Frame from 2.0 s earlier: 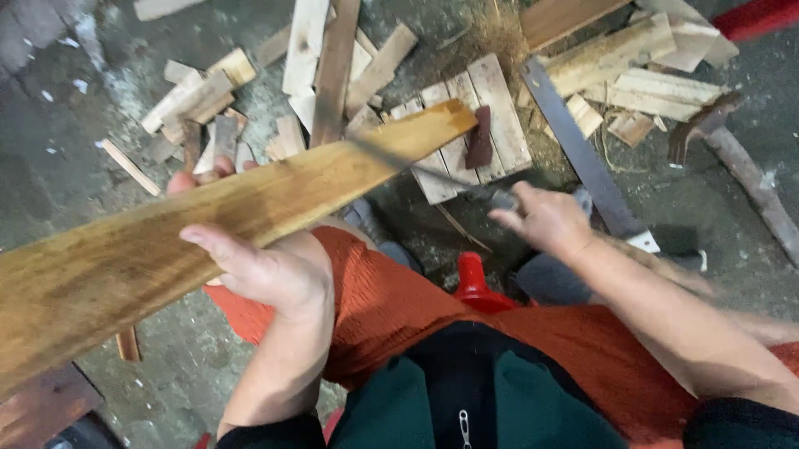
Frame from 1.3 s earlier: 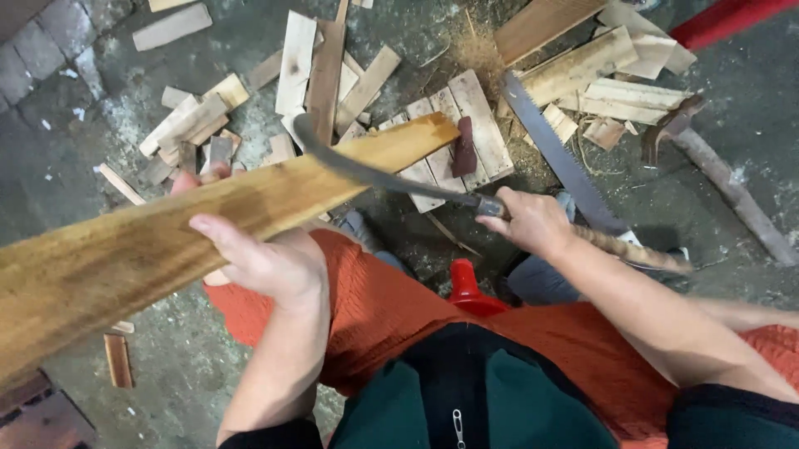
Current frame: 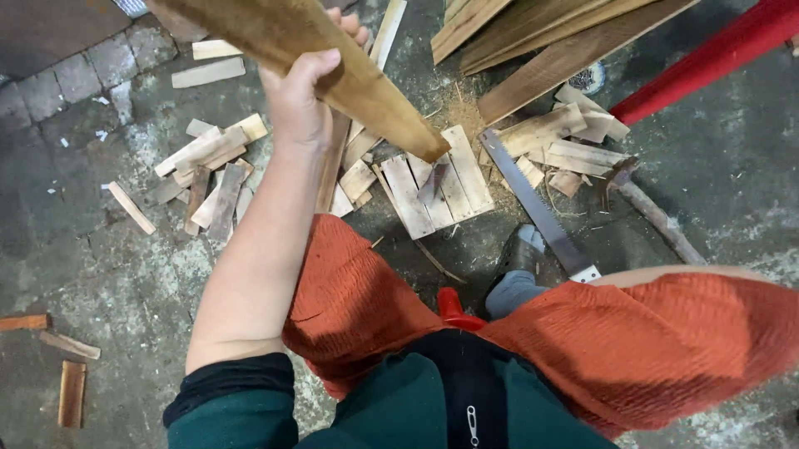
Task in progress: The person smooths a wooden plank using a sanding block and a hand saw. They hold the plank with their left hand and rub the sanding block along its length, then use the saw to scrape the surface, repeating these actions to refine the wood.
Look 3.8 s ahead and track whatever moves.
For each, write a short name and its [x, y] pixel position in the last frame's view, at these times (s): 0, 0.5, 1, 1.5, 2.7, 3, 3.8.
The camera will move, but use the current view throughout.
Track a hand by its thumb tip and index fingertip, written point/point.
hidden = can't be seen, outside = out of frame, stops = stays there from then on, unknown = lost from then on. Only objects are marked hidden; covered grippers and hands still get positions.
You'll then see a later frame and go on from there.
long tapered wooden plank: [312, 56] [268, 67] [252, 102] [254, 93] [272, 76] [281, 73] [293, 54]
curved sickle with wooden handle: [489, 199] [498, 216] [447, 212] [421, 216] [697, 176] [595, 214] [597, 221]
left hand: [333, 48]/[328, 18] [296, 72]/[258, 32] [261, 108]/[233, 74] [250, 98]/[232, 68] [276, 69]/[263, 24] [281, 71]/[278, 30] [304, 51]/[293, 16]
right hand: [768, 156]/[737, 171] [484, 220]/[488, 214] [437, 210]/[441, 211] [420, 217]/[419, 192] [676, 196]/[719, 196] [624, 189]/[650, 188] [489, 113]/[475, 97]

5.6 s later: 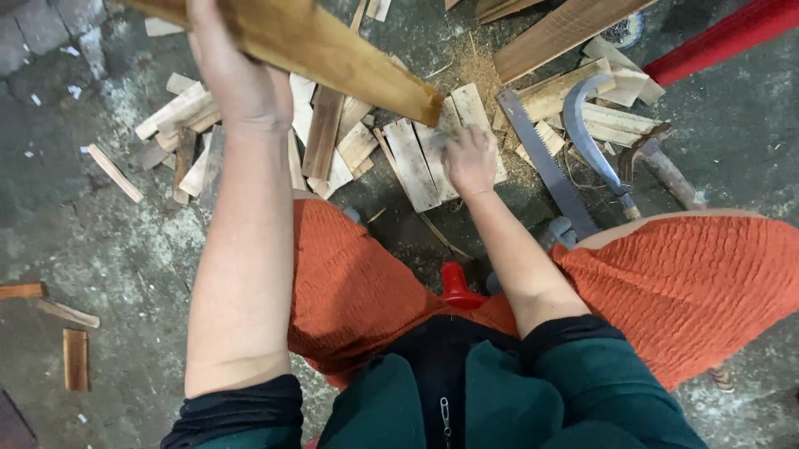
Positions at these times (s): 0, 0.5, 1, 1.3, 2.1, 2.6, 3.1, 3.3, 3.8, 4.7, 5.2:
long tapered wooden plank: hidden [302, 32] [317, 32] [317, 33] [319, 36] [317, 37] [328, 35] [335, 33] [338, 30] [352, 34] [350, 32]
small piece of sandpaper: [443, 142] [483, 125] [457, 135] [474, 128] [477, 137] [502, 147] [479, 135] [467, 85] [464, 89] [468, 87] [483, 92]
right hand: [449, 149]/[448, 144] [486, 127]/[483, 105] [458, 119]/[457, 115] [473, 110]/[470, 115] [465, 136]/[473, 136] [506, 122]/[505, 149] [481, 114]/[480, 118] [451, 100]/[451, 95] [453, 92]/[454, 100] [461, 100]/[459, 106] [469, 94]/[475, 112]

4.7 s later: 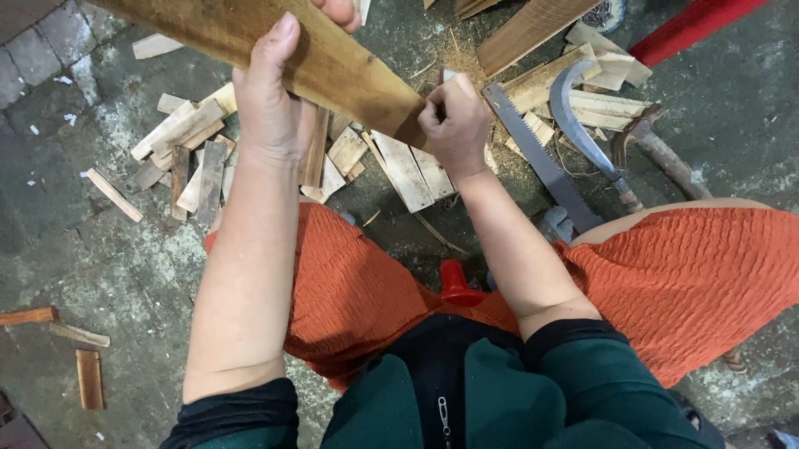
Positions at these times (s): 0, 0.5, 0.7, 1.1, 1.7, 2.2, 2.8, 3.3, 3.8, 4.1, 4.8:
long tapered wooden plank: [310, 55] [309, 53] [309, 52] [312, 51] [309, 58] [316, 53] [317, 56] [315, 50] [316, 55] [316, 52] [297, 45]
small piece of sandpaper: [444, 90] [462, 93] [447, 88] [449, 83] [479, 111] [447, 89] [452, 100] [448, 86] [460, 97] [449, 84] [456, 85]
left hand: [294, 24]/[338, 12] [285, 13]/outside [288, 16]/outside [297, 18]/[333, 7] [297, 23]/[330, 11] [302, 15]/[336, 9] [307, 20]/[340, 11] [302, 14]/[334, 10] [303, 15]/[335, 11] [305, 14]/[331, 9] [297, 15]/outside
right hand: [438, 104]/[436, 109] [448, 96]/[456, 113] [429, 108]/[425, 102] [435, 100]/[436, 105] [480, 97]/[477, 107] [433, 100]/[435, 105] [457, 106]/[452, 110] [430, 101]/[432, 103] [448, 92]/[452, 110] [432, 101]/[433, 106] [434, 100]/[434, 103]

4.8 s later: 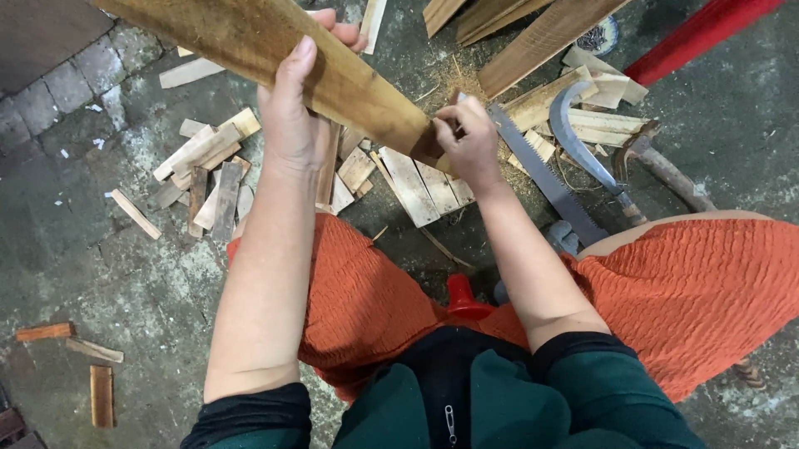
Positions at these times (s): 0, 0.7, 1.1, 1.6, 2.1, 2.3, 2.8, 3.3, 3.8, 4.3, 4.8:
small piece of sandpaper: [458, 105] [450, 107] [452, 104] [455, 107] [451, 118] [465, 141] [431, 105] [415, 103] [452, 151] [426, 115] [404, 127]
left hand: [313, 44]/[330, 19] [313, 50]/[336, 26] [324, 47]/[333, 24] [366, 78]/[354, 31] [368, 78]/[357, 34] [353, 64]/[346, 30] [300, 38]/[304, 17] [318, 43]/[309, 30] [314, 44]/[317, 32] [311, 40]/[307, 23] [326, 47]/[323, 28]
right hand: [438, 119]/[438, 122] [445, 122]/[441, 125] [432, 120]/[433, 120] [443, 123]/[444, 127] [450, 128]/[449, 132] [464, 129]/[464, 135] [430, 135]/[431, 112] [412, 149]/[407, 115] [445, 165]/[438, 152] [417, 166]/[418, 121] [406, 143]/[403, 116]

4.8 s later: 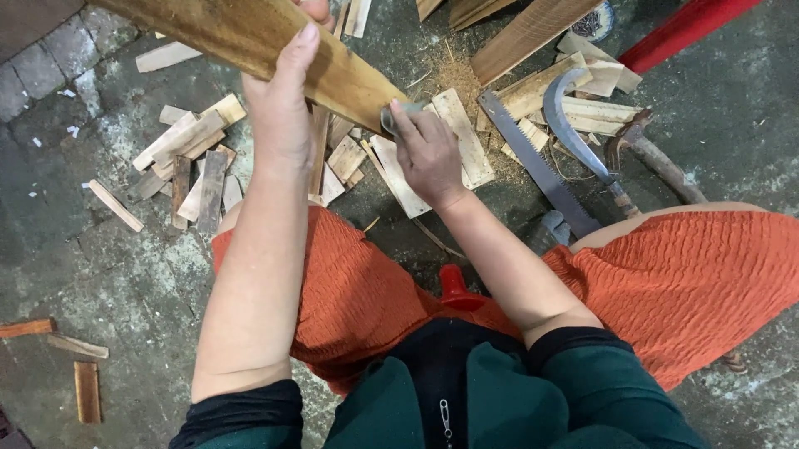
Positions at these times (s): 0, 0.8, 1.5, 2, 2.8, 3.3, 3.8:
long tapered wooden plank: [300, 55] [303, 54] [261, 61] [264, 62] [280, 61] [275, 63] [268, 60]
small piece of sandpaper: [397, 117] [419, 122] [449, 148] [447, 129] [426, 129] [449, 156] [445, 148]
left hand: [315, 31]/[311, 11] [326, 35]/[319, 13] [232, 19]/[237, 2] [244, 24]/[243, 8] [279, 28]/[273, 1] [251, 20]/[261, 3] [247, 19]/[254, 3]
right hand: [399, 133]/[396, 106] [411, 142]/[406, 106] [443, 160]/[436, 154] [434, 136]/[420, 124] [434, 147]/[414, 123] [446, 172]/[443, 152] [440, 151]/[431, 148]

